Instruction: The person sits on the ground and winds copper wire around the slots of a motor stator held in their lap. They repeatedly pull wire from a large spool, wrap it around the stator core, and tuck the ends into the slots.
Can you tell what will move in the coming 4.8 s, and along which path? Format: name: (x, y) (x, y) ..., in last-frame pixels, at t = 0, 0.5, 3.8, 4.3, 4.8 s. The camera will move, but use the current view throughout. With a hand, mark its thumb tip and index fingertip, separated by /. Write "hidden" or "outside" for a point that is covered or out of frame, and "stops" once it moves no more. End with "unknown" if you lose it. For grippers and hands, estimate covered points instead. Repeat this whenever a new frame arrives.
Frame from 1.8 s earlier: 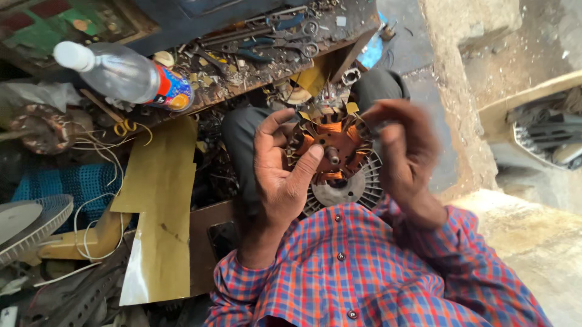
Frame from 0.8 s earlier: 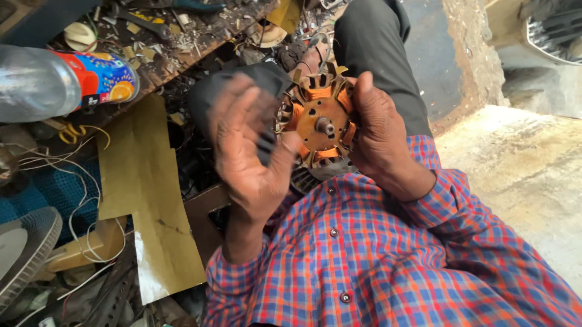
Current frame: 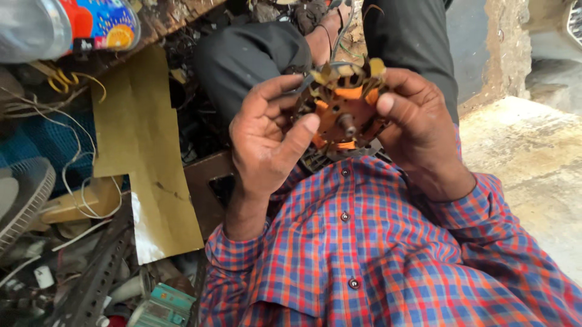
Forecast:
motor stator with copper windings: (344, 111) (349, 97) (351, 113) stops
left hand: (309, 119)/(295, 82) (327, 101)/(311, 84) unknown
right hand: (385, 101)/(369, 84) (398, 88)/(372, 62) (569, 85)/(574, 86) (539, 110)/(564, 85) (433, 114)/(420, 72)

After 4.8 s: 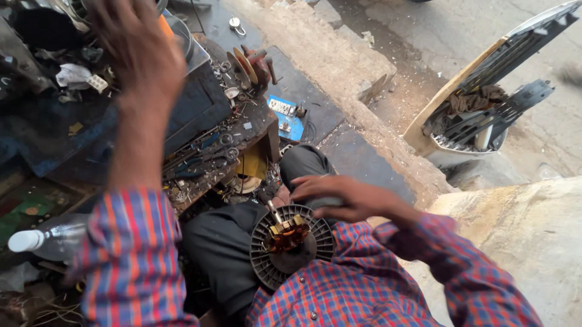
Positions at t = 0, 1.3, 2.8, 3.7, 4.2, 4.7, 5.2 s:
right hand: (317, 213)/(298, 195) (310, 207)/(306, 203) (305, 222)/(300, 216) (310, 208)/(308, 203) (321, 241)/(313, 238) (300, 218)/(295, 213) (293, 186)/(292, 181)

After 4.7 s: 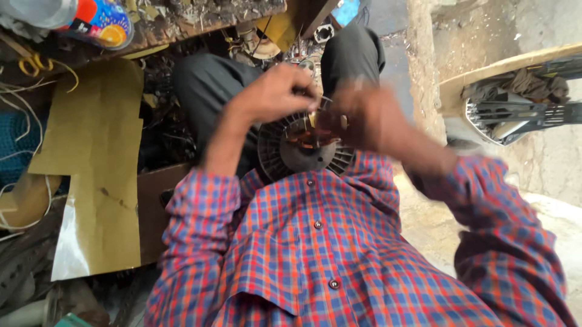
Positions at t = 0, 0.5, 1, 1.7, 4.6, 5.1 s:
motor stator with copper windings: (311, 130) (317, 128) (322, 124) (323, 126) (314, 113) (304, 115)
left hand: (320, 101)/(320, 94) (324, 92)/(315, 86) (318, 132)/(322, 118) (319, 125)/(319, 119) outside unknown
right hand: (335, 121)/(333, 113) (342, 79)/(344, 72) (343, 94)/(346, 88) (337, 88)/(344, 80) (451, 112)/(451, 109) (323, 115)/(318, 99)

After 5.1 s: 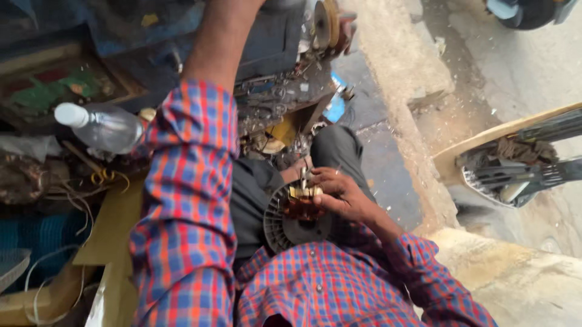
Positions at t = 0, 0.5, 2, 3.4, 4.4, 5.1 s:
motor stator with copper windings: (303, 202) (306, 209) (311, 212) (315, 209) stops
right hand: (315, 201)/(310, 188) (327, 207)/(322, 203) (338, 192)/(340, 190) (323, 165)/(330, 162) (324, 189)/(318, 178) (339, 205)/(333, 198)

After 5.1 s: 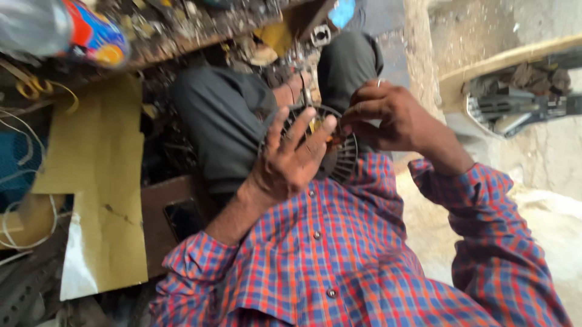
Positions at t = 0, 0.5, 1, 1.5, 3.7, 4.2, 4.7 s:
large black spool of copper wire: hidden hidden outside (173, 20) hidden hidden hidden
right hand: (349, 132)/(344, 124) (330, 98)/(331, 91) (334, 93)/(333, 87) (363, 86)/(358, 76) (375, 135)/(368, 105) (360, 152)/(364, 146) (327, 113)/(332, 106)

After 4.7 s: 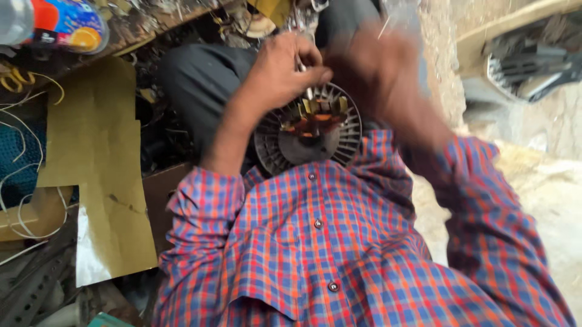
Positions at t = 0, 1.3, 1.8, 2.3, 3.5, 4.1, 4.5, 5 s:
left hand: (325, 80)/(321, 75) (341, 71)/(335, 65) (312, 87)/(312, 84) (322, 121)/(318, 121) (315, 102)/(322, 101) (307, 80)/(313, 72) (322, 124)/(326, 112) (321, 125)/(328, 119)
right hand: (325, 86)/(330, 77) (355, 57)/(361, 50) (353, 174)/(338, 162) (353, 64)/(359, 57) (346, 136)/(340, 131) (343, 141)/(333, 133) (364, 127)/(339, 122) (349, 108)/(344, 103)

